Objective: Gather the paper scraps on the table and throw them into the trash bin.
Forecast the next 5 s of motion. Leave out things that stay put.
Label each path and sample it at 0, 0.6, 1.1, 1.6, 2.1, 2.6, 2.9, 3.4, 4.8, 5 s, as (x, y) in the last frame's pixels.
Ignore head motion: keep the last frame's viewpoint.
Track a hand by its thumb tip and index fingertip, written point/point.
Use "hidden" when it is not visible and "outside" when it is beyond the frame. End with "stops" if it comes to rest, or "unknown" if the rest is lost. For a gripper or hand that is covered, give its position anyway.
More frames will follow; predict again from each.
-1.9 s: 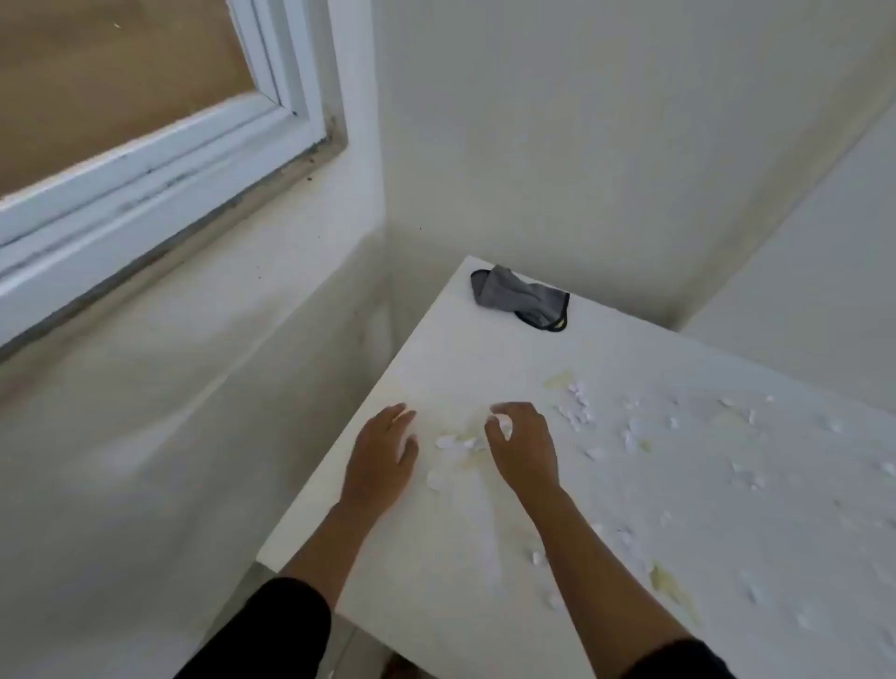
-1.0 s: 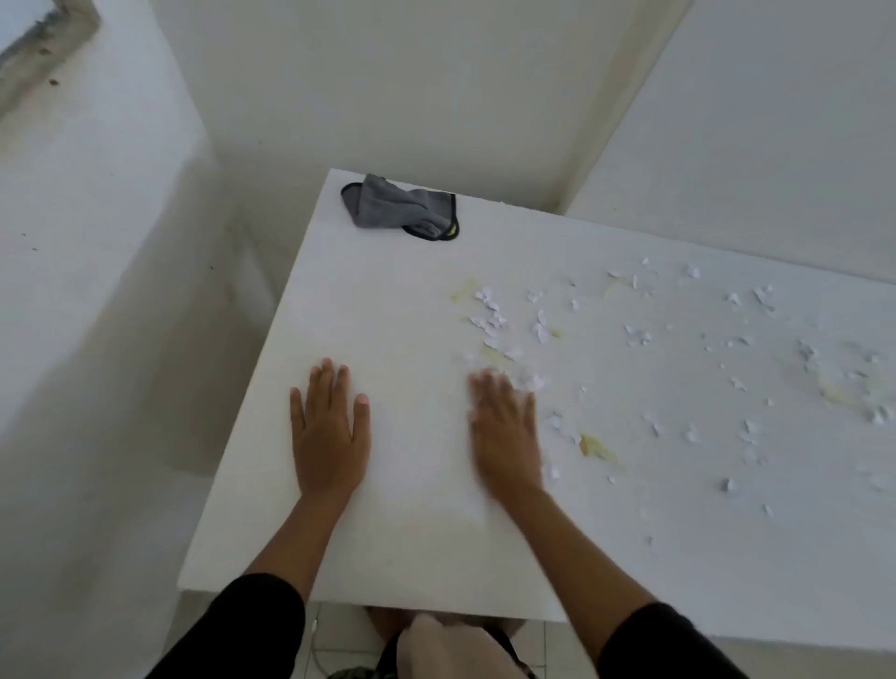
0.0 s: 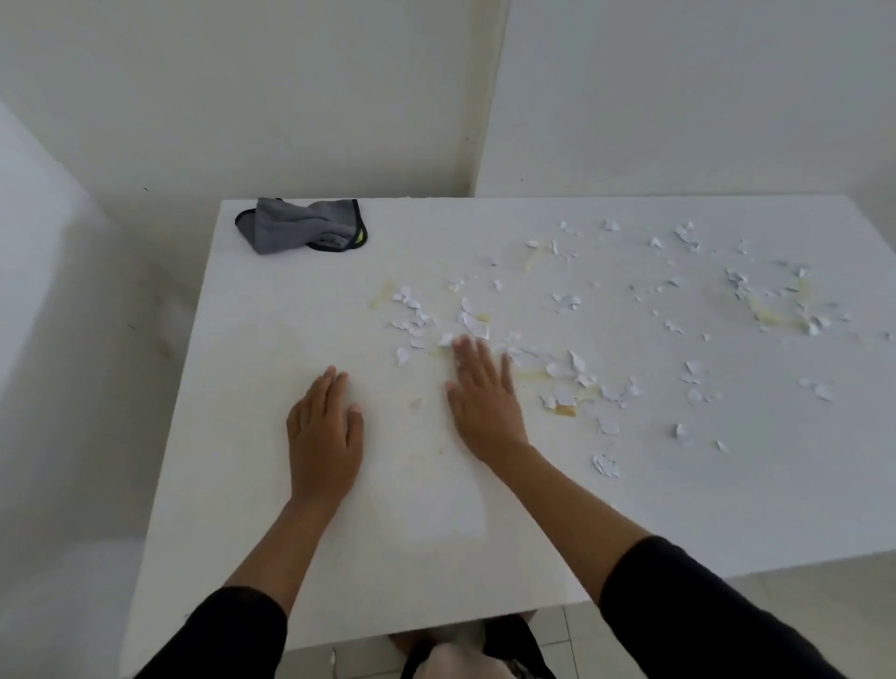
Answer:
bunch of white and yellow paper scraps: (518, 350) (580, 351) (654, 357) (656, 326) (649, 346) (634, 350) (580, 358) (610, 348) (635, 354) (621, 360)
left hand: (350, 407)/(340, 380) (349, 377)/(335, 340) (364, 377)/(339, 342) (572, 410)/(542, 375) (632, 393)/(595, 365) (630, 394)/(599, 360) (633, 393)/(600, 360) (631, 392)/(599, 359) (576, 373)/(546, 344) (576, 373)/(547, 345)
right hand: (455, 380)/(461, 339) (508, 317)/(519, 296) (538, 417)/(537, 376) (661, 378)/(646, 343) (725, 328)/(726, 302) (749, 318)/(744, 297) (814, 262)/(822, 258) (785, 257)/(773, 244) (532, 259)/(506, 262) (481, 262)/(456, 253)

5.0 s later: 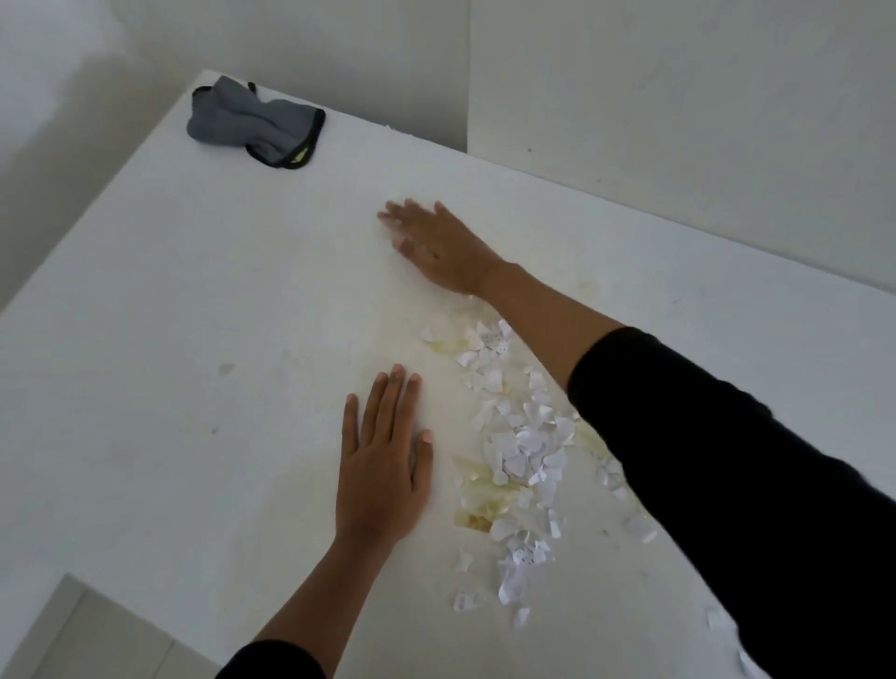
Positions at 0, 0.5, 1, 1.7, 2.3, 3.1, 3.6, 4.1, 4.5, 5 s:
bunch of white and yellow paper scraps: (521, 445) (527, 447) (533, 449) (530, 515) (532, 465) (529, 466) (511, 533) (504, 529) (514, 495) (503, 440)
left hand: (418, 431)/(411, 378) (418, 435)/(410, 379) (427, 439)/(410, 383) (438, 560)/(428, 487) (448, 563)/(433, 487) (384, 495)/(371, 433) (379, 490)/(372, 432) (378, 493)/(368, 433) (408, 497)/(390, 434) (487, 456)/(475, 389)
right hand: (398, 240)/(385, 216) (515, 288)/(508, 261) (707, 499)/(742, 481) (630, 586)/(688, 551) (832, 546)/outside (553, 282)/(575, 249) (462, 493)/(446, 455) (522, 634)/(573, 564) (488, 507)/(613, 485) (523, 436)/(523, 399)

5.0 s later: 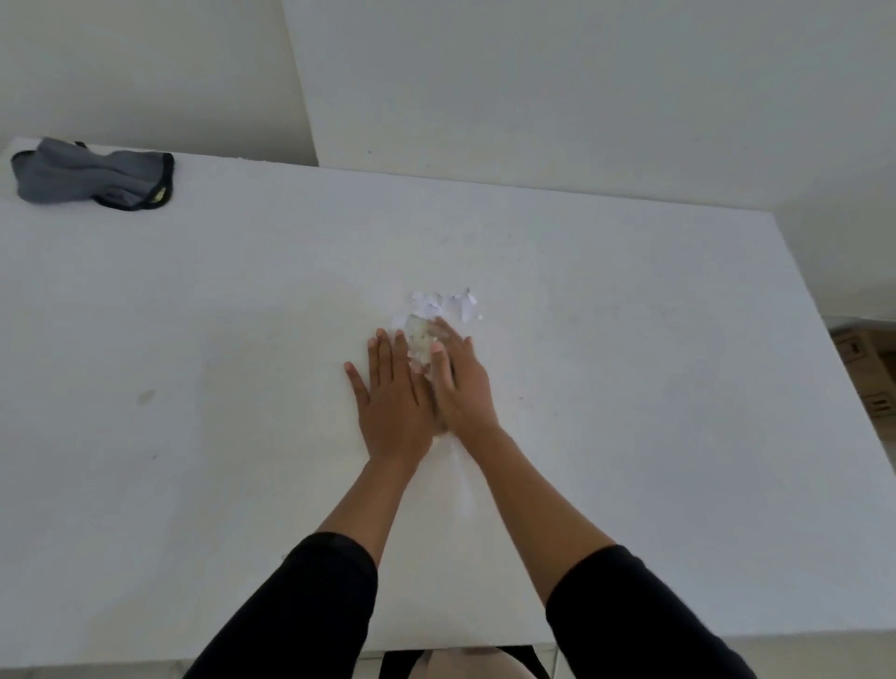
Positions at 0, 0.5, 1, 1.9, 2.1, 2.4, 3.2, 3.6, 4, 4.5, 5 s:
bunch of white and yellow paper scraps: (424, 343) (462, 359) (667, 381) outside outside (814, 421) outside hidden hidden hidden hidden
small bunch of white paper scraps: hidden (429, 381) (429, 381) (429, 381) (429, 381) (429, 381) (429, 381) (429, 381) (429, 381) (429, 381) (430, 339)
left hand: (417, 371)/(391, 333) (435, 348)/(447, 354) (613, 355)/(612, 378) outside outside (794, 406)/(788, 409) outside (671, 599)/(615, 561) (602, 619)/(540, 580) (496, 600)/(435, 545) (409, 563)/(376, 516)
right hand: (439, 344)/(430, 324) (456, 345)/(444, 352) (628, 343)/(644, 381) outside outside (811, 412)/(803, 415) outside (795, 512)/(759, 454) (587, 486)/(605, 426) (534, 529)/(494, 487) (426, 425)/(399, 384)

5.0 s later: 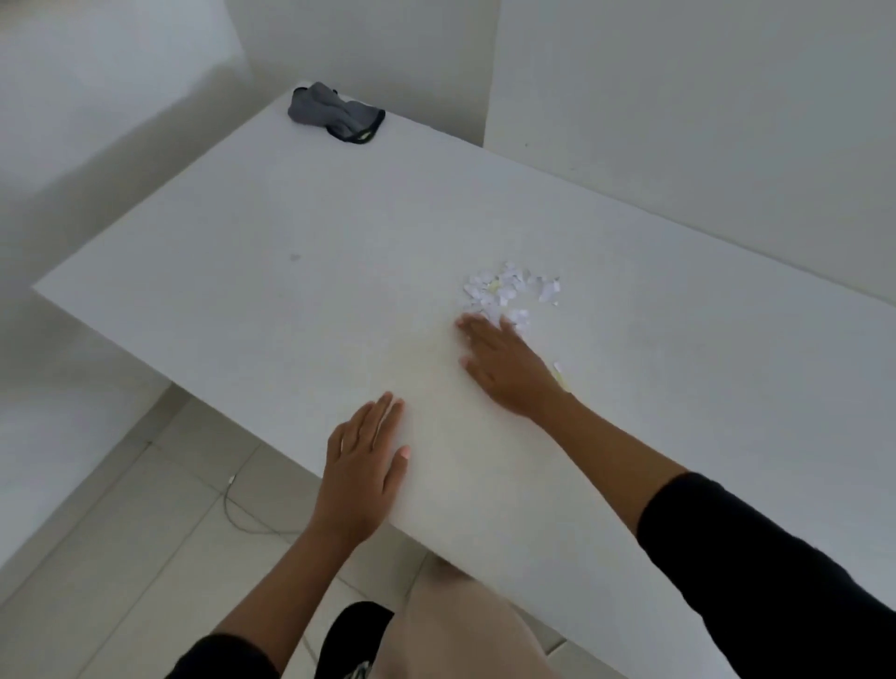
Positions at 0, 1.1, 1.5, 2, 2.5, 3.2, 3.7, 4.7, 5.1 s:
small bunch of white paper scraps: (501, 297) (499, 303) (487, 289) (489, 298) (434, 272) (395, 279) (382, 276) (416, 294) (408, 296)
left hand: (401, 448)/(396, 407) (458, 296)/(470, 268) (465, 282)/(475, 252) (448, 292)/(459, 271) (439, 253)/(462, 249) (405, 255)/(397, 254) (390, 249)/(395, 245) (430, 266)/(418, 266) (422, 272)/(411, 270)
right hand: (465, 355)/(461, 322) (499, 324)/(558, 279) (461, 288)/(511, 250) (489, 287)/(489, 285) (429, 260)/(429, 259) (482, 308)/(487, 285) (404, 293)/(416, 270) (500, 280)/(495, 264) (486, 353)/(471, 336)

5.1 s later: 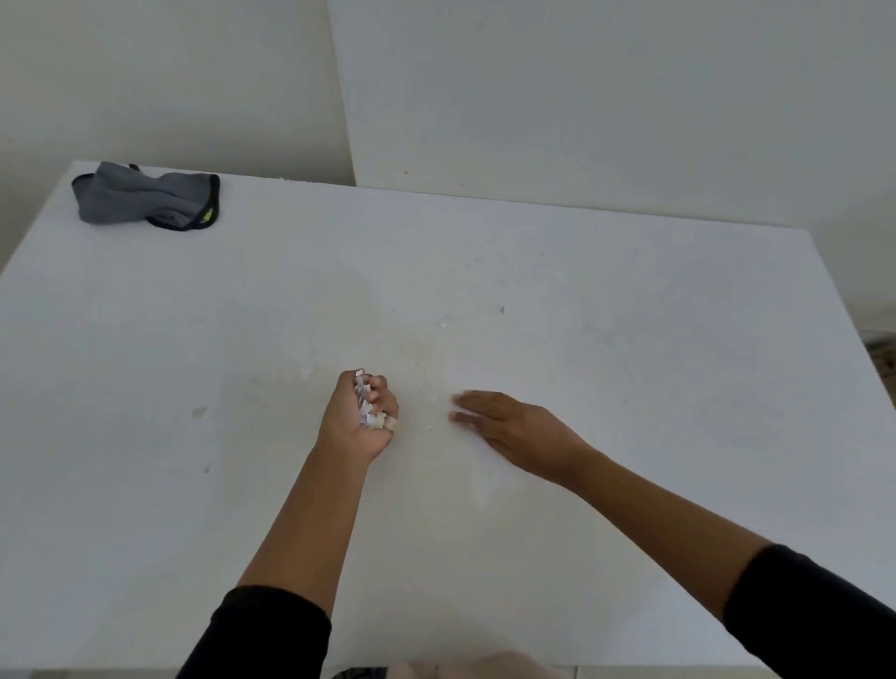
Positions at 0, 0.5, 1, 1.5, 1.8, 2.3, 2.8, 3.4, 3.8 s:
small bunch of white paper scraps: (368, 402) (366, 400) (335, 412) (261, 436) (270, 432) (237, 455) (323, 438) (357, 410) (373, 408)
left hand: (375, 373)/(365, 379) (382, 369)/(378, 366) (343, 390)/(335, 389) (267, 409)/(256, 410) (274, 410)/(268, 407) (235, 433)/(232, 425) (327, 413)/(321, 414) (372, 392)/(377, 381) (383, 390)/(368, 396)
right hand: (480, 427)/(453, 412) (389, 402)/(379, 396) (464, 367)/(478, 343) (312, 396)/(295, 368) (459, 387)/(452, 361) (357, 450)/(341, 427) (417, 447)/(393, 434) (372, 425)/(350, 414) (464, 390)/(454, 362)

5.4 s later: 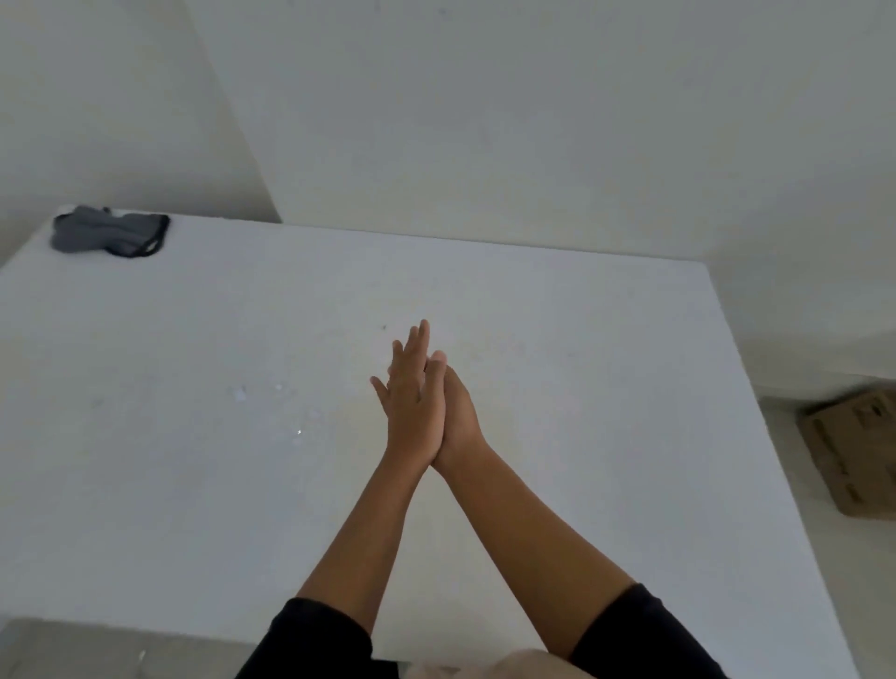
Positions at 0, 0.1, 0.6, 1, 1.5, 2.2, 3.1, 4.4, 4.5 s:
small bunch of white paper scraps: hidden hidden (375, 378) (396, 364) (429, 373) (437, 386) (451, 400) (440, 399) (443, 400)
left hand: (435, 353)/(426, 318) (426, 350)/(415, 311) (252, 390)/(228, 375) (290, 341)/(283, 319) (360, 404)/(383, 377) (375, 418)/(342, 383) (367, 452)/(383, 432) (372, 376)/(380, 356) (337, 401)/(342, 381)

